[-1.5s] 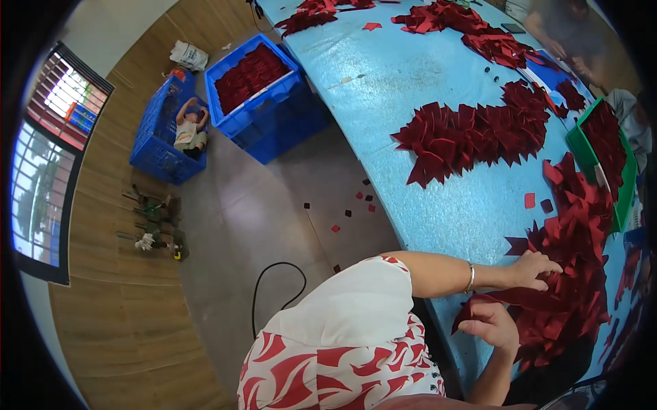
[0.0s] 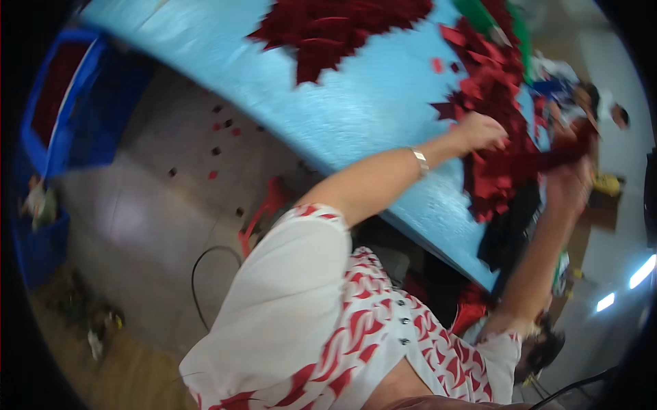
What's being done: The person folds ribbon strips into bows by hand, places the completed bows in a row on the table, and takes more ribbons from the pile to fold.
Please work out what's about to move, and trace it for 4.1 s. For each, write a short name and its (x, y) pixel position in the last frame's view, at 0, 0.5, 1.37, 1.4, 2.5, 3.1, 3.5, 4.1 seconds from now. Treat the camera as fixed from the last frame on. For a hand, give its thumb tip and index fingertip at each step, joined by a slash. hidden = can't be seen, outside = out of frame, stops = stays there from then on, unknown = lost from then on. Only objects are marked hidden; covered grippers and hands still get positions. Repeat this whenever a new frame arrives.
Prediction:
long dark red ribbon strip: (534, 162) (490, 135) (459, 185) (456, 184) (466, 221) (448, 214) (405, 242) (414, 241)
small dark red ribbon scrap: hidden hidden hidden hidden hidden (480, 239) (482, 235) (495, 257)
left hand: (503, 132)/(505, 139) (506, 122)/(511, 138) (486, 88)/(490, 91) (487, 90)/(491, 93) (473, 228)/(474, 229) (459, 213)/(454, 218) (367, 244)/(368, 238) (427, 234)/(429, 235)
right hand: (578, 146)/(573, 125) (535, 130)/(531, 121) (422, 288)/(416, 290) (413, 291)/(407, 293) (490, 231)/(469, 234) (470, 236)/(461, 221) (473, 229)/(475, 223) (489, 250)/(477, 252)

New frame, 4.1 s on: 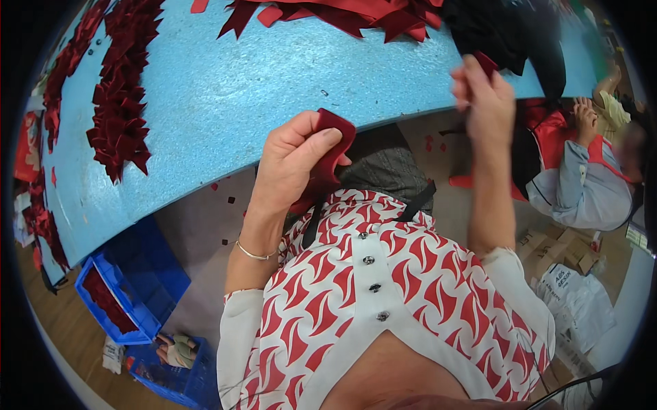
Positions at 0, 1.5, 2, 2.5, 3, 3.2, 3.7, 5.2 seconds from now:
long dark red ribbon strip: (326, 159) (392, 136) (502, 158) (475, 173) (371, 149) (362, 152) (385, 154) (367, 107)
left hand: (333, 137)/(344, 131) (314, 174)/(316, 176) (311, 167)/(312, 168) (400, 166)/(404, 143) (274, 136)/(275, 126) (308, 145)/(315, 136) (327, 151)/(332, 144) (331, 143)/(333, 138)
right hand: (467, 62)/(457, 77) (480, 126)/(469, 116) (596, 189)/(597, 180) (432, 184)/(440, 157) (421, 220)/(419, 221) (432, 181)/(434, 169) (346, 176)/(353, 132) (482, 136)/(461, 141)

